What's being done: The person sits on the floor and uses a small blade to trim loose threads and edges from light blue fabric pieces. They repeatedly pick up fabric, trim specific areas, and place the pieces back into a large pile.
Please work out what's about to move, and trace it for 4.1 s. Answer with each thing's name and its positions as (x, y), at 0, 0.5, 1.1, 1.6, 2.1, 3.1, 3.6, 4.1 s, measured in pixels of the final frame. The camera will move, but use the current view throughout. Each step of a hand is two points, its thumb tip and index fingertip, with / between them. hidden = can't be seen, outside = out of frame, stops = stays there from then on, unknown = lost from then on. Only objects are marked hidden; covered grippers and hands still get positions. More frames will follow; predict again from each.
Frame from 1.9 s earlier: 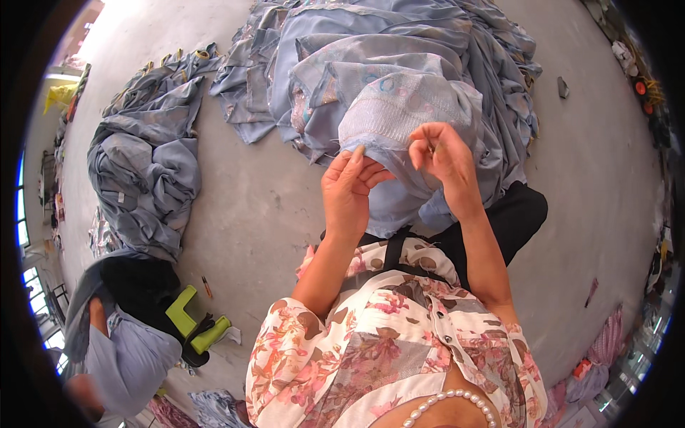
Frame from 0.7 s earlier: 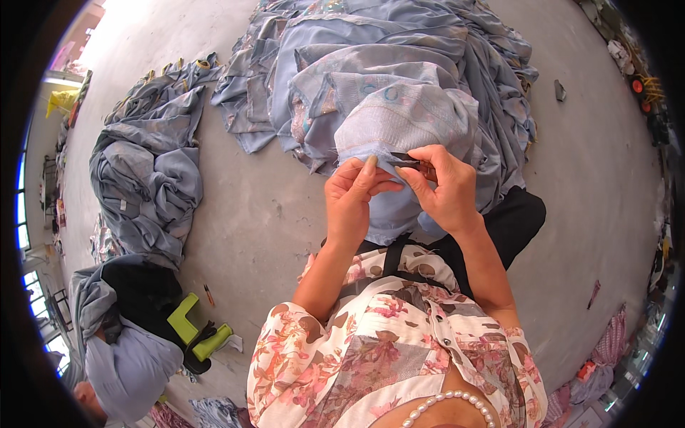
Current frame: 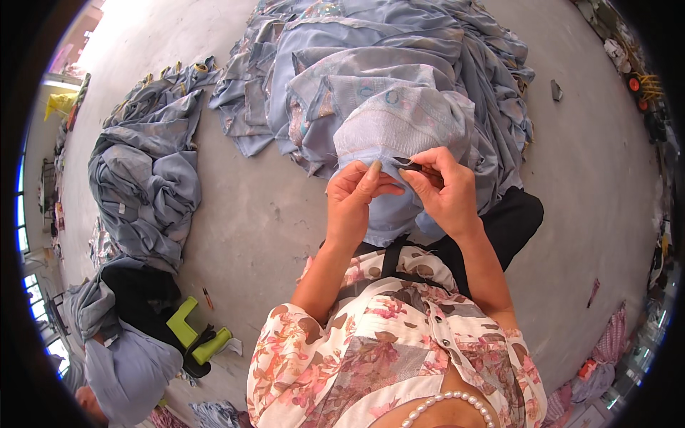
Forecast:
small thread snips: (415, 167) (423, 169) (420, 174) (440, 155) (441, 185) (413, 180) (427, 171) (413, 172)
light blue embroidered curtain: (398, 128) (399, 128) (400, 127) (400, 129) (395, 137) (393, 138) (398, 146) (405, 148)
left hand: (372, 168)/(385, 170) (371, 169)/(381, 171) (386, 181)/(394, 176) (389, 186)/(392, 183) (382, 191)/(397, 171) (368, 170)/(383, 169) (399, 182)/(399, 167) (408, 188)/(407, 180)
right hand: (404, 174)/(417, 163) (412, 176)/(423, 158) (405, 178)/(419, 170) (425, 166)/(434, 152) (429, 187)/(432, 178) (404, 187)/(416, 173) (418, 183)/(430, 163) (408, 179)/(424, 170)

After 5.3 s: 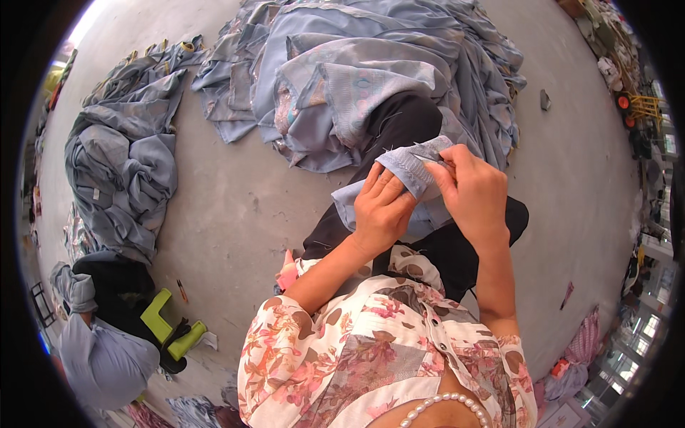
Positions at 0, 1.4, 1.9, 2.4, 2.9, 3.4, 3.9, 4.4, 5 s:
small thread snips: (438, 162) (398, 165) (392, 164) (393, 163) (388, 157) (367, 235) (390, 188) (416, 216) (410, 181)
light blue embroidered curtain: (412, 163) (403, 136) (400, 133) (399, 130) (400, 130) (398, 135) (399, 136) (401, 139) (402, 128)
left hand: (413, 200)/(412, 193) (343, 125)/(359, 129) (350, 130)/(360, 138) (351, 128)/(360, 137) (353, 128)/(362, 137) (338, 116)/(350, 121) (367, 149)/(370, 157) (357, 131)/(365, 140) (347, 109)/(358, 109)
right hand: (426, 169)/(447, 165) (387, 168)/(398, 161) (383, 172)/(398, 162) (386, 167)/(400, 157) (385, 164)/(398, 152) (366, 218)/(362, 212) (386, 185)/(393, 174) (390, 220)/(394, 212) (404, 183)/(405, 176)

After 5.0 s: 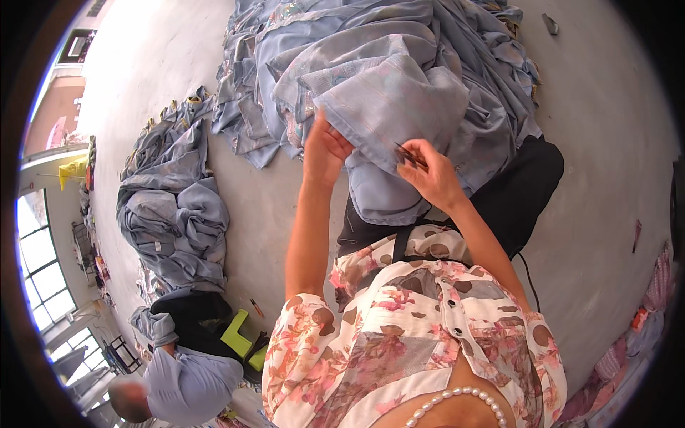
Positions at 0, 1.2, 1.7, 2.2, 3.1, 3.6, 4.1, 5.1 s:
small thread snips: (411, 159) (425, 121) (504, 146) (493, 159) (503, 160) (509, 160) (538, 144) (456, 160)
light blue embroidered curtain: (391, 109) (387, 113) (370, 94) (373, 82) (405, 30) (405, 30) hidden hidden
light blue embroidered curtain: hidden hidden (482, 141) (482, 141) (459, 136) (505, 136) (436, 114) (387, 111)
left hand: (328, 113)/(342, 107) (338, 125)/(349, 129) (255, 121)/(251, 119) (401, 162)/(420, 113) (234, 120)/(219, 112) (445, 185)/(447, 132) (328, 65)/(353, 42) (301, 129)/(299, 121)
right hand: (403, 163)/(407, 156) (419, 127)/(424, 117) (507, 142)/(503, 141) (494, 152)/(491, 152) (494, 168)/(492, 176) (495, 156)/(489, 152) (526, 138)/(510, 126) (445, 158)/(447, 152)

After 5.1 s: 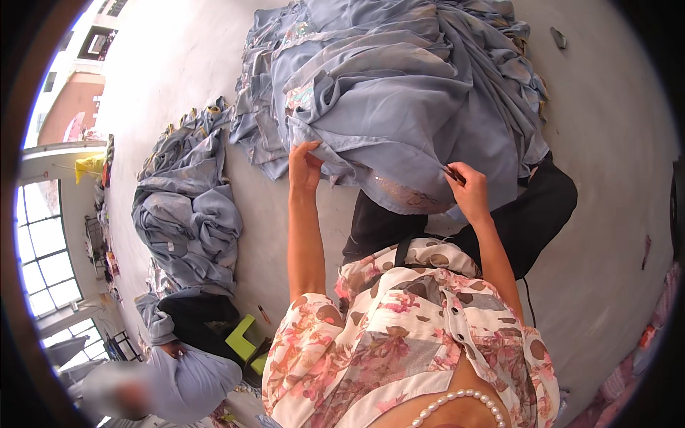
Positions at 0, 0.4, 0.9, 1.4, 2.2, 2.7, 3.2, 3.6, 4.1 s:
small thread snips: (456, 175) (459, 197) (448, 199) (435, 202) (437, 191) (444, 187) (421, 192) (412, 188) (408, 186)
light blue embroidered curtain: (391, 128) (387, 133) (404, 140) (396, 139) (390, 140) (388, 140) (391, 141) (382, 140) (384, 139)
left hand: (312, 143)/(310, 136) (311, 165)/(316, 170) (379, 182)/(393, 186) (375, 188)/(386, 190) (385, 189)/(397, 191) (393, 193)/(403, 197) (409, 205)/(415, 202) (410, 207)/(412, 201) (416, 216)/(419, 210)
right hand: (446, 174)/(447, 168) (456, 193)/(452, 180) (439, 226)/(433, 217) (421, 202)/(430, 192) (427, 196)/(436, 185) (424, 186)/(436, 176) (413, 199)/(426, 190) (405, 194)/(418, 185) (402, 187)/(411, 178)

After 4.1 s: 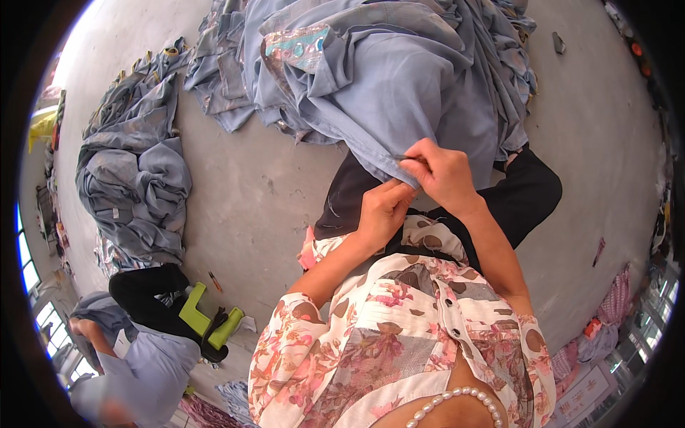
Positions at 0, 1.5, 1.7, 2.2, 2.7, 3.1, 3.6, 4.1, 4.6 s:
small thread snips: (411, 159) (429, 170) (449, 180) (461, 181) (426, 152) (439, 154) (415, 160) (418, 157) (423, 153)
left hand: (411, 193)/(416, 187) (391, 157)/(400, 156) (375, 148)/(379, 147) (374, 148)/(386, 151) (362, 146)/(381, 153) (348, 147)/(365, 147) stops
right hand: (405, 160)/(416, 151) (414, 178)/(425, 164) (435, 182)/(441, 176) (444, 184)/(456, 168) (401, 151)/(409, 149) (419, 155)/(429, 144) (404, 167)/(416, 155) (401, 159)/(413, 155) (408, 158)/(416, 148)

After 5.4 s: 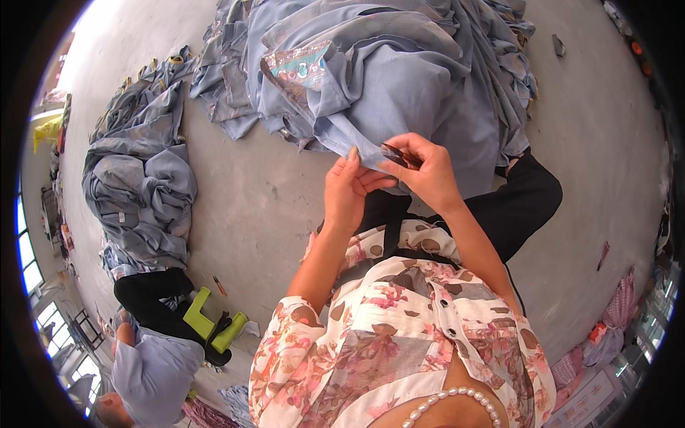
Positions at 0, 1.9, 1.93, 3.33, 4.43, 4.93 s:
small thread snips: (401, 157) (393, 118) (396, 119) (529, 163) (418, 127) (400, 119)
light blue embroidered curtain: (394, 102) (376, 81) (377, 80) (413, 95) (390, 89) (390, 83)
left hand: (350, 153)/(369, 152) (365, 132)/(376, 128) (365, 132)/(376, 128) (332, 136)/(341, 110) (341, 123)/(349, 115) (343, 120)/(347, 110)
right hand: (382, 161)/(390, 155) (380, 122)/(394, 112) (384, 120)/(396, 111) (537, 142)/(536, 145) (406, 131)/(417, 118) (388, 125)/(401, 113)

